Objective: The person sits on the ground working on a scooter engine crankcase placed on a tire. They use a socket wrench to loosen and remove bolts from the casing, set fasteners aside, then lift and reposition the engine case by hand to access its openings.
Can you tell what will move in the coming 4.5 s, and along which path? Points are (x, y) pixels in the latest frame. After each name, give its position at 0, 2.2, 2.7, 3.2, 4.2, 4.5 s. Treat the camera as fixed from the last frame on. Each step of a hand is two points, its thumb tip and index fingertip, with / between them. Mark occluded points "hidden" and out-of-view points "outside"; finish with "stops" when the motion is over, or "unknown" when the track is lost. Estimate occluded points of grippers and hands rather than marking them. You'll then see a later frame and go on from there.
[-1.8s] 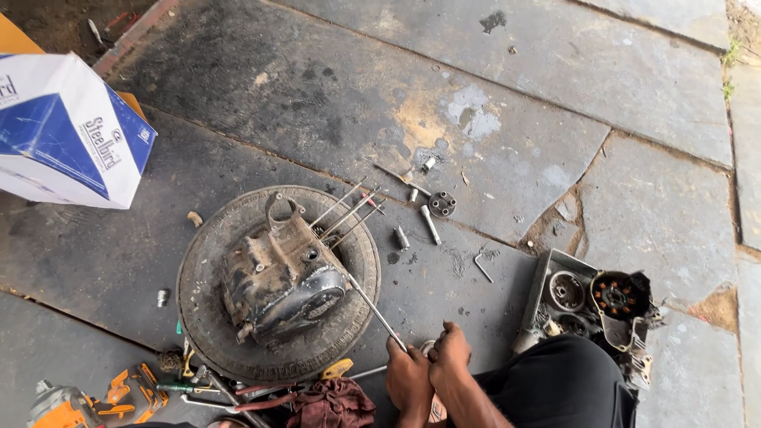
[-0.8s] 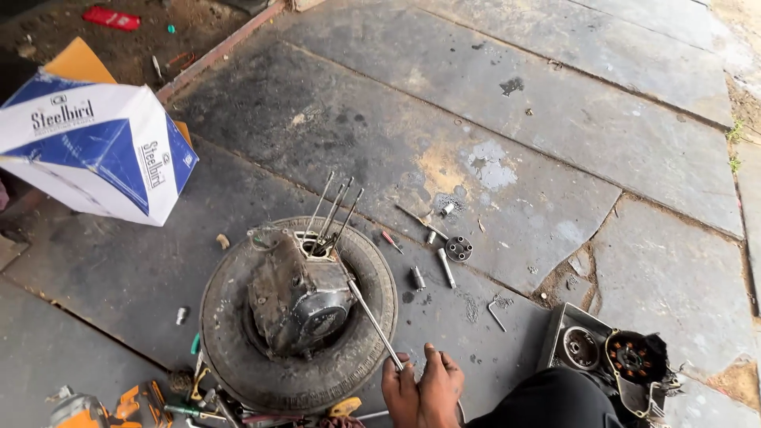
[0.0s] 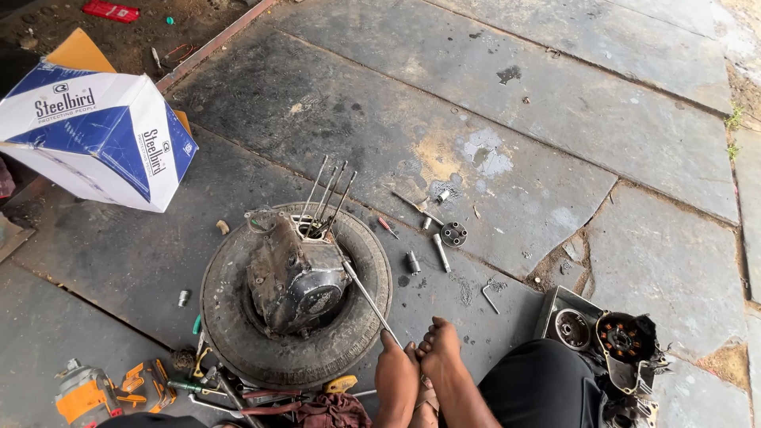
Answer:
long T-handle socket wrench: (372, 306) (373, 314) (365, 319) (408, 331) (339, 382) (339, 382)
right hand: (435, 318)/(437, 330) (392, 356)/(388, 352) (389, 342)/(395, 332) (395, 326)/(397, 311) (341, 245)/(375, 229) (318, 246)/(360, 230)

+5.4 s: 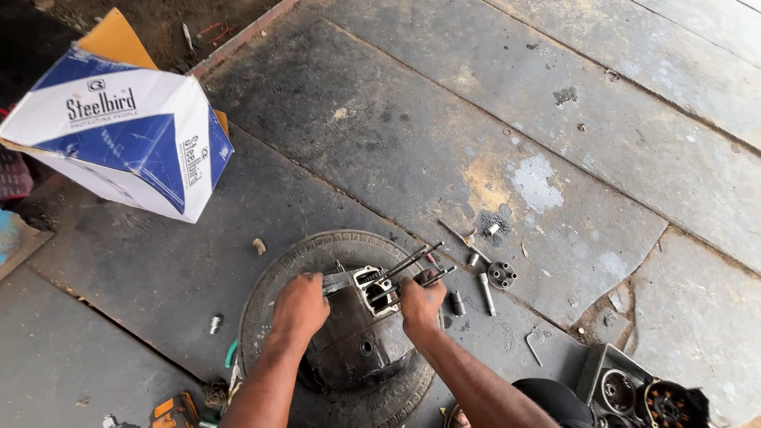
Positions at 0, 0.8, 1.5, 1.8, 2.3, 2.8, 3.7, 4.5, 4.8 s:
scooter engine crankcase with long studs: (357, 331) (370, 340) (362, 317) (356, 344) (358, 353) (360, 356) (363, 350) stops
left hand: (324, 301)/(319, 287) (338, 291)/(313, 263) (297, 311)/(314, 342) (290, 338)/(300, 360) (297, 343)/(310, 360) (300, 350)/(315, 369) (305, 342)/(310, 372) (282, 331)/(305, 342) (297, 335)/(307, 348)
right hand: (408, 283)/(419, 285) (401, 284)/(408, 278) (427, 290)/(443, 270) (408, 296)/(423, 259) (416, 280)/(413, 280) (412, 275)/(406, 272) (421, 279)/(415, 274) (418, 284)/(411, 280) (421, 291)/(414, 284)

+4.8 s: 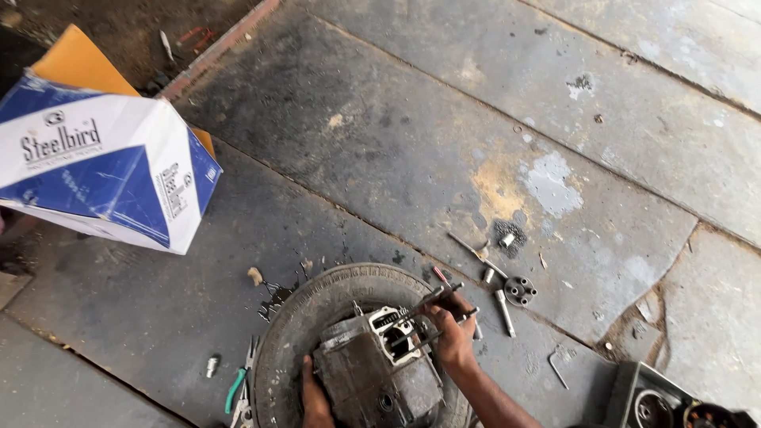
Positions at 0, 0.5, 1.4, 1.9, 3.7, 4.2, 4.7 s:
scooter engine crankcase with long studs: (376, 373) (370, 379) (381, 360) (381, 364) (381, 363) (381, 352) (385, 370)
left hand: (306, 358)/(317, 368) (305, 362)/(316, 380) (306, 361)/(305, 375) (300, 375)/(313, 388) unknown
right hand: (441, 319)/(432, 308) (427, 322)/(427, 309) (454, 286)/(451, 291) (448, 274)/(448, 277) (457, 347)/(450, 321) (461, 329)/(462, 328) (479, 360)/(476, 340)

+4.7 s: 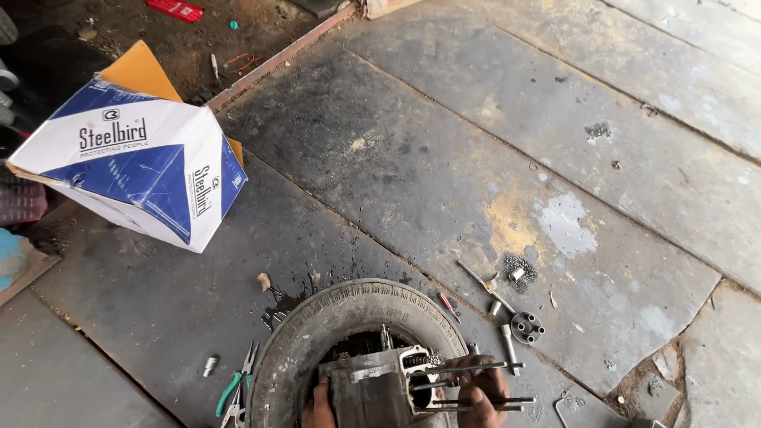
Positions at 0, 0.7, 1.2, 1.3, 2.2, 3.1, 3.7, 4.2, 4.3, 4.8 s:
scooter engine crankcase with long studs: (378, 392) (375, 394) (371, 383) (371, 383) (371, 383) (368, 381) (370, 390) (374, 371) (379, 365) (381, 339)
worn scooter tire: (363, 383) (363, 383) (360, 360) (361, 350) (362, 374) (358, 372) (356, 382) (360, 372) (363, 366) (368, 337)
left hand: (323, 419)/(322, 403) (292, 370)/(291, 382) outside outside outside (312, 419)/outside (290, 408)/(248, 408) outside/(270, 426) outside/(276, 425) (344, 405)/(284, 397)
right hand: (475, 392)/(474, 371) (469, 372)/(477, 339) outside outside/(486, 415) outside/(417, 427) (451, 305)/(462, 280) (429, 296)/(446, 304) (435, 264)/(447, 272) (437, 256)/(447, 264) (444, 248)/(454, 243)

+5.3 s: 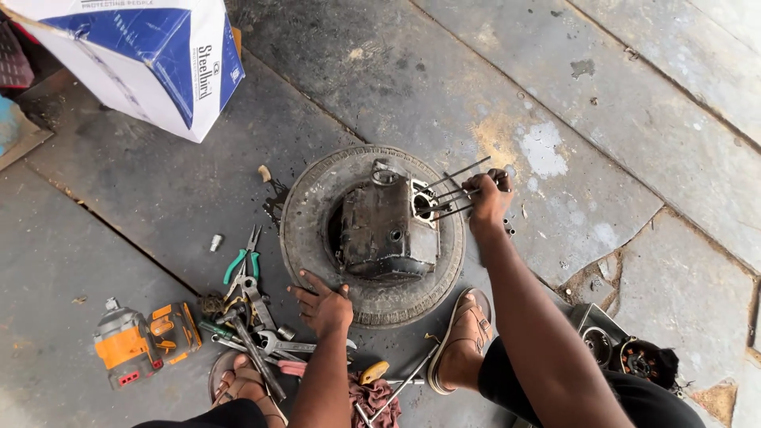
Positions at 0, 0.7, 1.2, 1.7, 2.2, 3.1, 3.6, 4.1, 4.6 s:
scooter engine crankcase with long studs: (388, 226) (407, 244) (417, 241) (413, 256) (400, 271) (396, 310) (391, 321) (398, 301) (396, 299)
worn scooter tire: (372, 235) (390, 250) (387, 266) stops
left hand: (344, 285)/(299, 271) (347, 287)/(326, 286) (364, 236)/(346, 233) (366, 210)/(364, 220) (412, 247)/(406, 226) (419, 259)/(411, 253) (348, 334)/(351, 365) (347, 303)/(372, 323) (357, 306)/(370, 319)
right hand: (480, 182)/(487, 176) (488, 213)/(501, 215) (487, 203)/(502, 204) (507, 224)/(510, 226) (461, 241)/(453, 274) (492, 356)/(496, 363) (460, 288)/(459, 289) (456, 283)/(459, 271) (460, 278)/(456, 276)

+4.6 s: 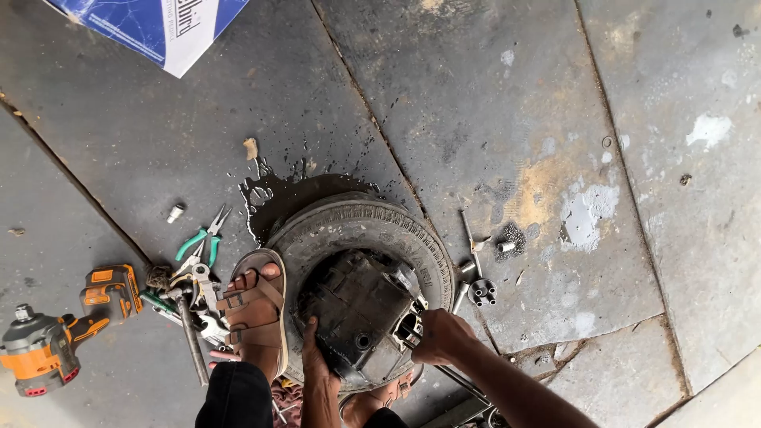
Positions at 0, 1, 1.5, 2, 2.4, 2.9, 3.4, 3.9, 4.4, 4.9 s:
scooter engine crankcase with long studs: (359, 321) (364, 324) (357, 319) (359, 323) (357, 325) (360, 326) (359, 336) (356, 337) (355, 318) (369, 314)
left hand: (315, 317)/(327, 312) (314, 334)/(323, 323) (284, 315)/(303, 322) (302, 320)/(321, 318) (298, 310)/(318, 310) (300, 306)/(315, 303) (301, 308)/(309, 307) (298, 312)/(306, 312) (299, 302)/(306, 304) (297, 308)/(321, 303)
right hand: (428, 355)/(427, 345) (433, 382)/(430, 374) (427, 388)/(426, 377) (428, 395)/(433, 380) (422, 388)/(427, 382) (427, 381)/(428, 363) (407, 393)/(416, 371) (404, 403)/(414, 399) (398, 394)/(415, 380) (426, 384)/(434, 364)

